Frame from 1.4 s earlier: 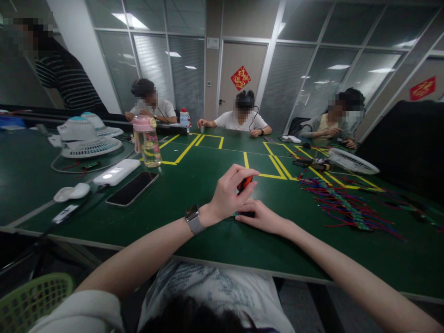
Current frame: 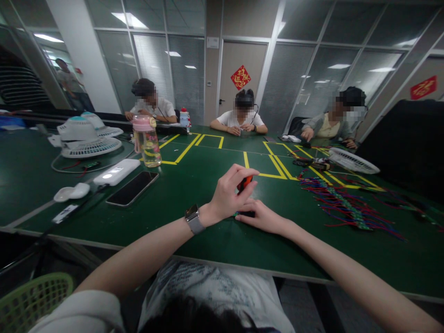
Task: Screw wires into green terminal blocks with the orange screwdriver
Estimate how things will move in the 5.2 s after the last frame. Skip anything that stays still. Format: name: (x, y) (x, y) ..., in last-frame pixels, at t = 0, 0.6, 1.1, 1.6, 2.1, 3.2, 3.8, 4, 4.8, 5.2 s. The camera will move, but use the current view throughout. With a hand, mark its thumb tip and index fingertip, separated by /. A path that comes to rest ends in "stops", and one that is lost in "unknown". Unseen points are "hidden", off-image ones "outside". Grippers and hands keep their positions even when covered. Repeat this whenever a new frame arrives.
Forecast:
orange and black screwdriver: (243, 187) (243, 187) (243, 187) (243, 187) (244, 188) (241, 185) (239, 179) (239, 182) stops
left hand: (255, 182)/(259, 175) (255, 183)/(259, 176) (254, 182)/(259, 176) (255, 183)/(259, 176) (256, 185)/(262, 178) (242, 172)/(253, 166) (246, 172)/(251, 161) (250, 175)/(251, 168) (238, 163)/(248, 164) (248, 171)/(249, 170)

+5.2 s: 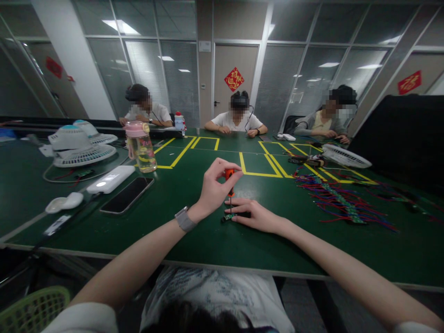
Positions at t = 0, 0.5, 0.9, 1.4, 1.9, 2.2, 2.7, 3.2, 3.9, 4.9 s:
orange and black screwdriver: (230, 186) (232, 187) (238, 186) (241, 193) (240, 192) (240, 193) (240, 195) (241, 196) (240, 197) (249, 199)
left hand: (241, 173)/(241, 172) (241, 173)/(246, 167) (246, 177)/(255, 172) (183, 177)/(185, 163) (136, 187)/(132, 176) (137, 190)/(135, 183) (127, 188)/(126, 183) (118, 189)/(119, 186) (122, 195)/(121, 187) (257, 198)/(274, 189)
right hand: (232, 221)/(224, 213) (232, 221)/(224, 214) (230, 201)/(226, 202) (233, 198)/(230, 204) (231, 199)/(229, 205) (231, 200)/(229, 205) (231, 201)/(229, 206) (231, 202)/(229, 206) (231, 202)/(230, 206) (235, 205)/(232, 201)

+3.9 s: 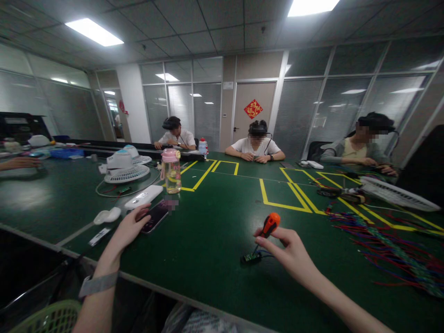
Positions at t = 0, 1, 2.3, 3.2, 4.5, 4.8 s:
orange and black screwdriver: (266, 232) (276, 236) (250, 219) stops
small green terminal board with wires: (251, 258) hidden (247, 247) stops
left hand: (152, 214)/(151, 205) (286, 237)/(305, 230) (259, 206)/(262, 202) (261, 210)/(264, 202) (257, 206)/(261, 199) (252, 201)/(259, 190)
right hand: (256, 237)/(254, 241) (259, 241)/(255, 235) (257, 252)/(255, 252) stops

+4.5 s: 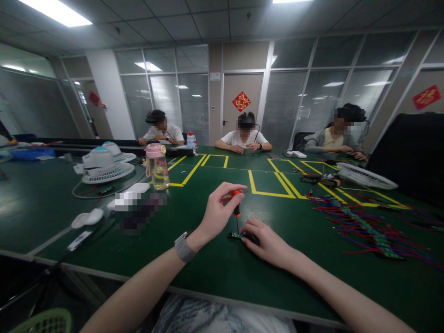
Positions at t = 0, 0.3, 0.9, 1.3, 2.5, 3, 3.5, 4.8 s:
left hand: (243, 195)/(247, 188) (238, 191)/(245, 180) (239, 192)/(243, 185) (242, 195)/(244, 187) (239, 191)/(242, 180) (240, 193)/(243, 184) (240, 192)/(243, 186) (236, 190)/(241, 180)

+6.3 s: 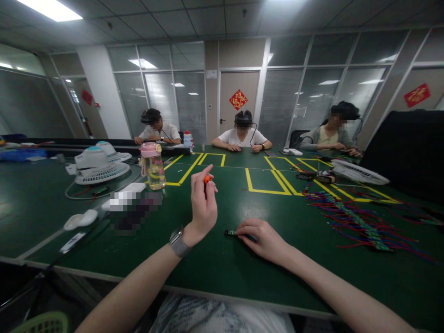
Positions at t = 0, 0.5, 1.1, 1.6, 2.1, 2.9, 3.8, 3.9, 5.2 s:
orange and black screwdriver: (207, 184) (227, 222) (228, 225) (226, 222) (225, 219) (226, 220) stops
small green terminal board with wires: (232, 232) (235, 232) (238, 232) (237, 232) (255, 243) (380, 257) (367, 262) stops
left hand: (210, 183)/(213, 167) (232, 233)/(237, 226) (235, 235)/(235, 233) (236, 240)/(237, 230) (240, 243)/(239, 226) (242, 240)/(239, 228) stops
right hand: (241, 236)/(234, 239) (242, 235)/(239, 238) (245, 233)/(242, 237) (240, 232)/(240, 235) (262, 241)/(262, 246) (387, 266)/(388, 263) (383, 272)/(375, 265) (382, 270)/(375, 265) (376, 279)/(363, 272)

